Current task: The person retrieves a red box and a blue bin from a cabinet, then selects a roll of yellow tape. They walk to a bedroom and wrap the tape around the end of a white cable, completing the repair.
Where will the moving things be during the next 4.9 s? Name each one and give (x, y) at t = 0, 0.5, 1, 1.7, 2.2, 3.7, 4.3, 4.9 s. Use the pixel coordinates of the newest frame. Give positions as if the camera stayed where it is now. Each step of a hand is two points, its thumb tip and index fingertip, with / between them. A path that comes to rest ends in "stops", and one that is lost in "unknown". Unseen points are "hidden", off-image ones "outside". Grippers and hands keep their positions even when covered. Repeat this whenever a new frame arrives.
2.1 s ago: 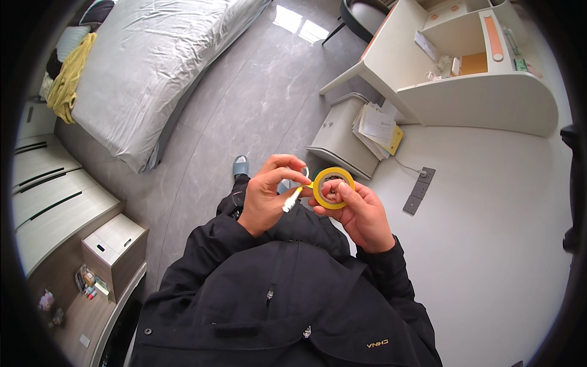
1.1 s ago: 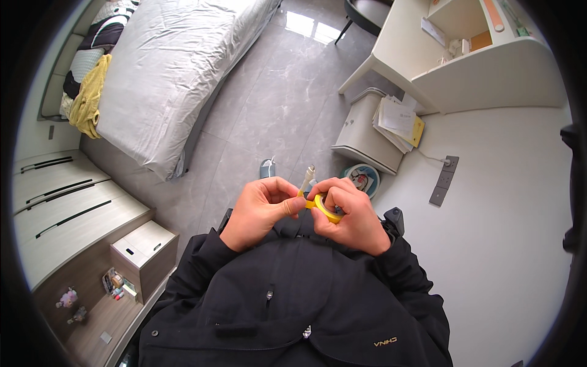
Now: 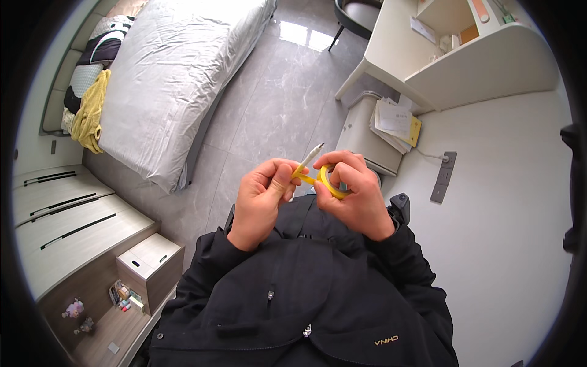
yellow tape roll: (334, 182) (325, 190) (327, 187) (330, 193) (334, 193) (321, 183) (375, 157) (341, 145)
white charging cable: (299, 171) (287, 167) (302, 168) (306, 176) (317, 189) (299, 170) (267, 120) (304, 153)
left hand: (296, 172)/(299, 173) (290, 171)/(293, 174) (301, 174)/(304, 171) (302, 177)/(306, 175) (317, 199)/(314, 186) (298, 172)/(300, 170) (261, 127)/(273, 127) (298, 162)/(301, 160)
right hand: (319, 188)/(340, 190) (311, 195)/(332, 199) (313, 193)/(334, 196) (316, 194)/(336, 201) (316, 198)/(336, 201) (309, 186)/(327, 189) (358, 167)/(373, 177) (313, 151)/(314, 129)

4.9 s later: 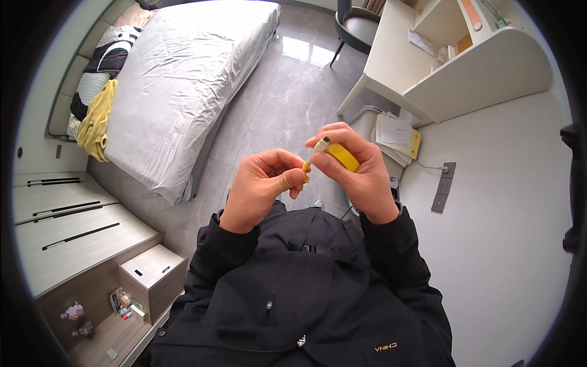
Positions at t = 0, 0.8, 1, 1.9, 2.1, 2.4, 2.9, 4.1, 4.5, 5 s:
yellow tape roll: (341, 156) (353, 164) (355, 165) (354, 189) (357, 185) (354, 188) (353, 185) (373, 175) (379, 171) (393, 163)
white charging cable: (307, 164) (318, 168) (318, 168) (322, 195) (322, 187) (319, 189) (321, 185) (341, 174) (351, 168) (366, 158)
left hand: (301, 172)/(304, 171) (320, 183)/(310, 165) (321, 181)/(308, 162) (308, 181)/(310, 181) (309, 178)/(310, 176) (307, 180)/(308, 176) (311, 178)/(309, 173) (331, 151)/(330, 153) (337, 149)/(336, 148) (339, 136)/(345, 133)
right hand: (316, 163)/(316, 142) (327, 157)/(331, 153) (327, 157)/(334, 152) (327, 201)/(328, 195) (326, 195)/(328, 186) (323, 197)/(325, 184) (326, 188)/(328, 178) (346, 180)/(348, 174) (355, 170)/(357, 165) (367, 158)/(368, 153)

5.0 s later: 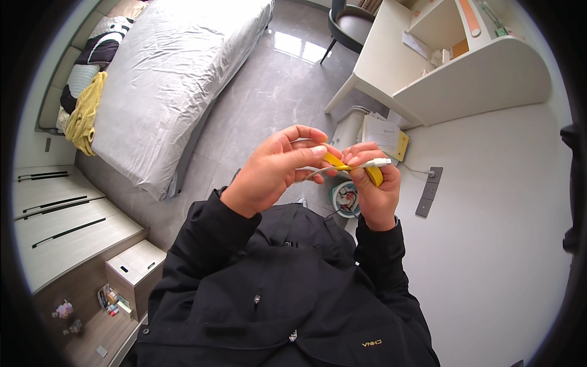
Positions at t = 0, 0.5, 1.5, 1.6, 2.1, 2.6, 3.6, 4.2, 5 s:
yellow tape roll: (372, 174) (359, 171) (344, 187) (346, 190) (354, 194) (345, 179) (333, 168) (338, 181) (329, 178)
white charging cable: (344, 168) (333, 165) (306, 174) (301, 171) (298, 165) (298, 153) (286, 144) (301, 152) (294, 151)
left hand: (316, 145)/(324, 141) (328, 180)/(328, 160) (303, 180)/(305, 174) (301, 179)/(300, 175) (301, 171)/(297, 161) (298, 159)/(300, 146) (285, 142)/(285, 131) (302, 157)/(297, 148) (289, 148)/(300, 157)
right hand: (346, 168)/(347, 163) (333, 165)/(337, 163) (319, 185)/(320, 186) (319, 188)/(322, 188) (323, 190)/(327, 188) (315, 172)/(320, 172) (302, 160)/(308, 160) (304, 171)/(313, 168) (298, 171)/(302, 168)

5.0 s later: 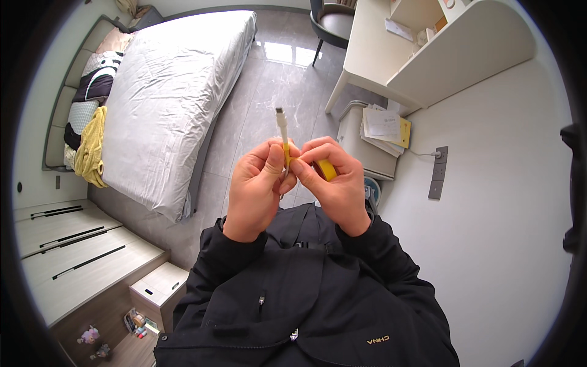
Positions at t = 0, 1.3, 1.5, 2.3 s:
yellow tape roll: (326, 169) (340, 165) (344, 168) (360, 187)
white charging cable: (286, 149) (304, 173) (306, 176) (318, 193)
left hand: (281, 146)/(294, 154) (300, 181)/(294, 169) (303, 185)/(300, 170) (305, 198)/(313, 193)
right hand: (295, 167)/(298, 164) (309, 173)/(306, 161) (313, 174)/(311, 168) (325, 194)/(325, 189)

